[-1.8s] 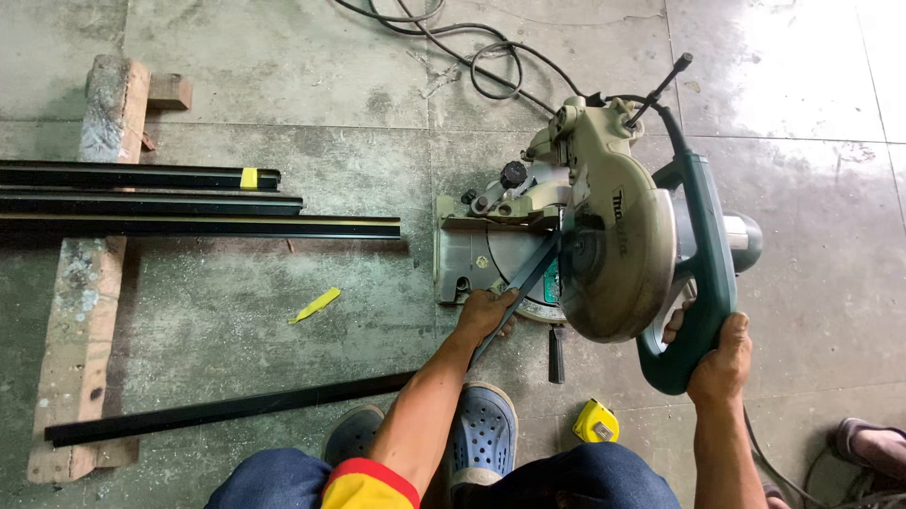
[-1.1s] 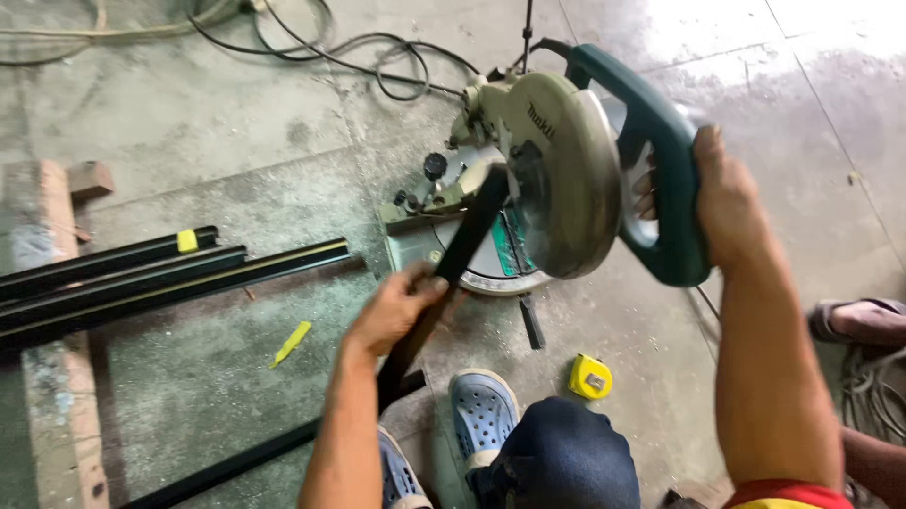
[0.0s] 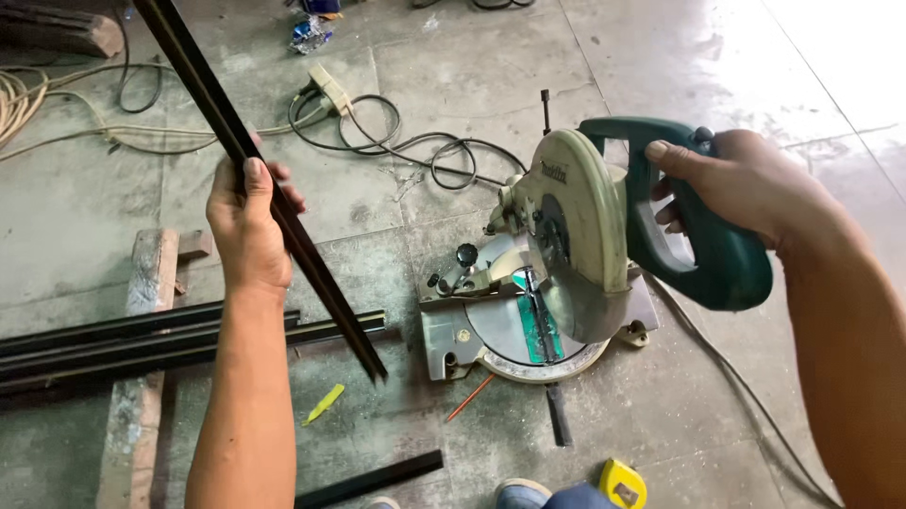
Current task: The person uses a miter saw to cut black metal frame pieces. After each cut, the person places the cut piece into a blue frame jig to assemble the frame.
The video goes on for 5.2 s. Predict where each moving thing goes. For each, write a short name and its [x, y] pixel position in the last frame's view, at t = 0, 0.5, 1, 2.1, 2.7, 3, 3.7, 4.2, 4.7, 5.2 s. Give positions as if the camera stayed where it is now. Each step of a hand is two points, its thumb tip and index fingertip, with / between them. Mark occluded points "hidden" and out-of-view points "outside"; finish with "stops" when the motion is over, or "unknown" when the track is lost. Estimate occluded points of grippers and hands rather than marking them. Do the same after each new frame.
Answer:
short black metal frame piece: [243, 153] [431, 368] [482, 391] [490, 369] [489, 368] [489, 368] [491, 367] [492, 366] [456, 380] [301, 368]
miter saw head with green handle: [602, 226] [611, 225] [592, 248] [585, 296] [581, 297] [582, 298] [584, 299] [582, 300] [584, 286] [579, 289]
left hand: [258, 165]/[261, 148] [436, 380]/[436, 390] [491, 393]/[482, 408] [507, 369]/[503, 387] [506, 368]/[504, 393] [507, 367]/[504, 394] [506, 369]/[502, 389] [505, 366]/[503, 390] [466, 368]/[465, 390] [309, 340]/[330, 373]
right hand: [649, 154]/[659, 199] [698, 120]/[674, 187] [693, 168]/[670, 205] [691, 333]/[642, 339] [685, 344]/[640, 345] [686, 349]/[641, 347] [684, 353]/[640, 350] [682, 360]/[638, 356] [698, 274]/[647, 309] [624, 257]/[642, 214]

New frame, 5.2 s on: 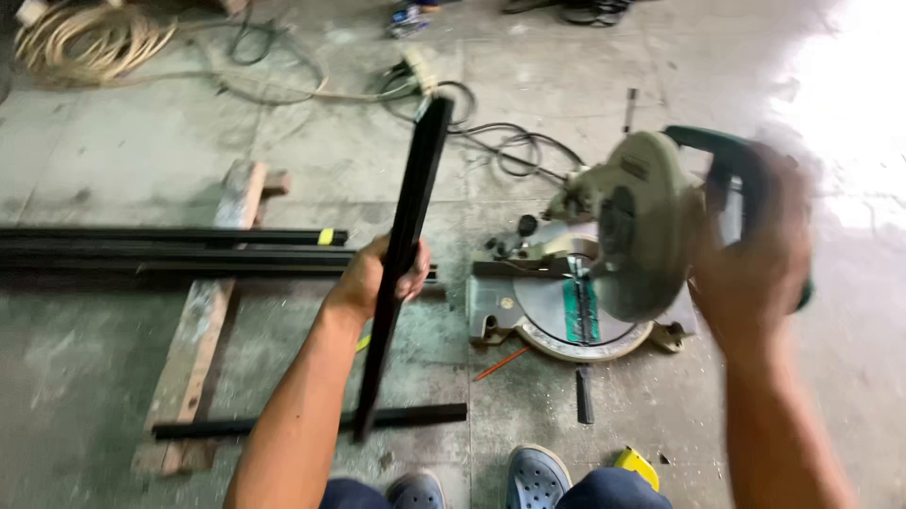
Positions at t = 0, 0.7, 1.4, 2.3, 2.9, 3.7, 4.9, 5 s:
short black metal frame piece: [401, 262] [259, 426] outside outside outside outside outside outside
left hand: [412, 240]/[422, 273] [274, 423]/[294, 403] outside outside outside outside outside outside
right hand: [709, 200]/[736, 158] [356, 432]/[337, 409] outside outside outside outside outside outside

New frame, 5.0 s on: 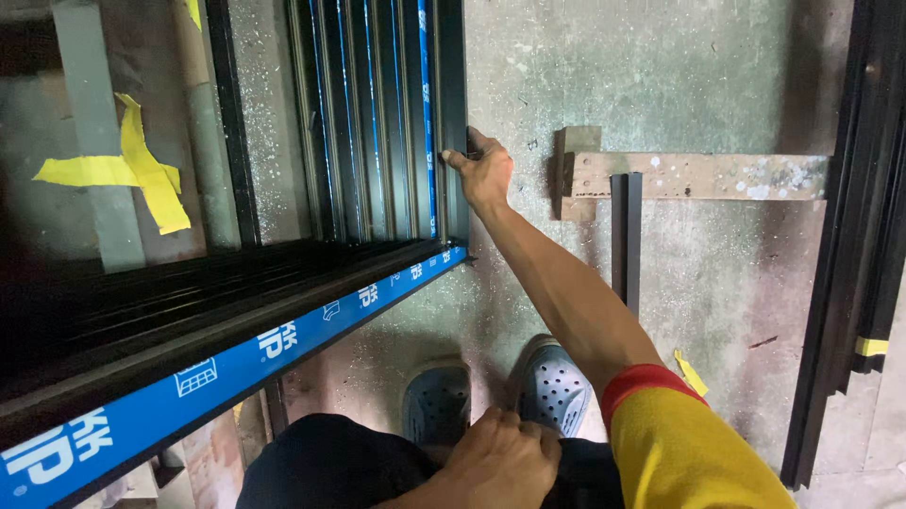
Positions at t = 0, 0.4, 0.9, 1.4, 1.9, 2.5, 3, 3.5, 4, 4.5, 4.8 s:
short black metal frame piece: [453, 85] [453, 85] [456, 85] [452, 84] [503, 59] [767, 368] [685, 492] [728, 436] [761, 426] [754, 461] [756, 463]
left hand: [543, 469]/[535, 454] [545, 471]/[537, 457] [549, 469]/[540, 463] [550, 472]/[542, 456] [571, 437]/[583, 415] [792, 503]/[802, 466] outside [713, 489]/[712, 468] [745, 461]/[742, 447] [744, 506]/[741, 486] [747, 507]/[745, 485]
right hand: [440, 153]/[466, 126] [442, 154]/[466, 129] [447, 155]/[456, 132] [442, 154]/[460, 131] [505, 151]/[499, 148] outside/[812, 496] outside outside outside outside outside

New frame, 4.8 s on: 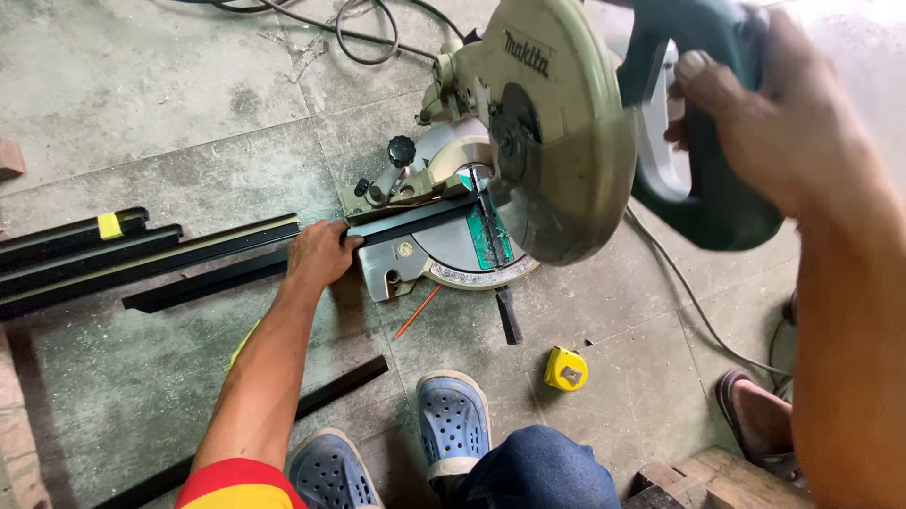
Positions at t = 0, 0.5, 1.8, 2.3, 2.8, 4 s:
miter saw head with green handle: [587, 120] [564, 179] [556, 185] [559, 185] [556, 187] [551, 191]
right hand: [682, 63]/[703, 71] [628, 219]/[637, 205] [634, 230]/[628, 223] [633, 237]/[627, 227] [631, 241]/[626, 228] [664, 238]/[610, 238]

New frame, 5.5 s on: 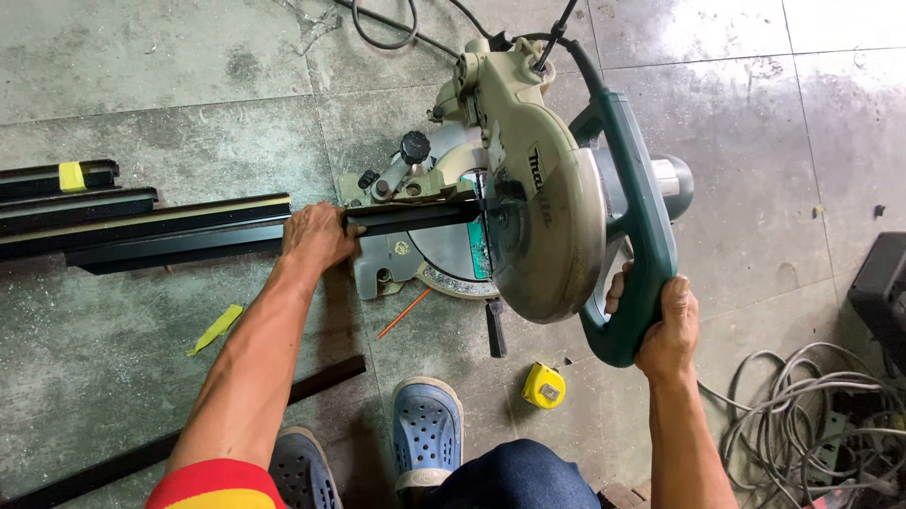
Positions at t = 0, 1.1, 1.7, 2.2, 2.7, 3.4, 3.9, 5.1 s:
short black metal frame piece: [280, 236] [309, 229] [311, 226] [205, 300] [90, 502] outside outside outside
miter saw head with green handle: [563, 212] [558, 198] [548, 199] [561, 155] hidden hidden hidden hidden
left hand: [349, 239]/[345, 233] [364, 247]/[347, 238] [346, 235]/[341, 242] [279, 285]/[260, 285] [191, 482]/[181, 470] outside outside outside
right hand: [681, 285]/[624, 276] [666, 282]/[626, 275] [622, 279]/[605, 274] [642, 180]/[640, 189] [364, 304]/[327, 246] outside outside outside

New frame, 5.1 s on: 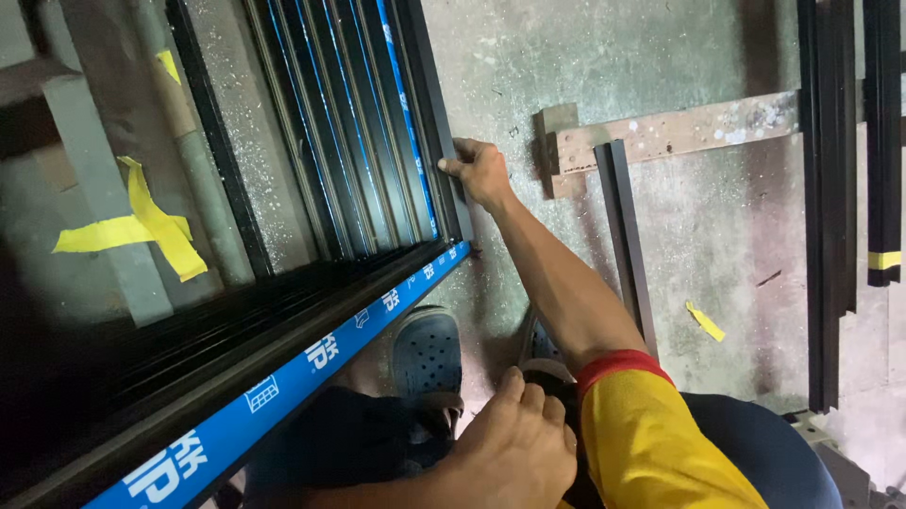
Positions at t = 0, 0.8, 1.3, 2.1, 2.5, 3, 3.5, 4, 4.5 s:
left hand: [566, 475]/[554, 443] [564, 444]/[552, 438] [436, 299]/[426, 294] [453, 298]/[440, 295] [449, 298]/[435, 301] [446, 301]/[436, 306] [443, 309]/[437, 318] [446, 296]/[434, 297] [435, 300]/[429, 300]
right hand: [436, 169]/[437, 154] [440, 161]/[453, 145] [427, 177]/[448, 154] [448, 164]/[453, 157] [453, 171]/[457, 167] [455, 167]/[454, 155] [445, 167]/[461, 154] [454, 161]/[455, 152] [447, 160]/[454, 147]

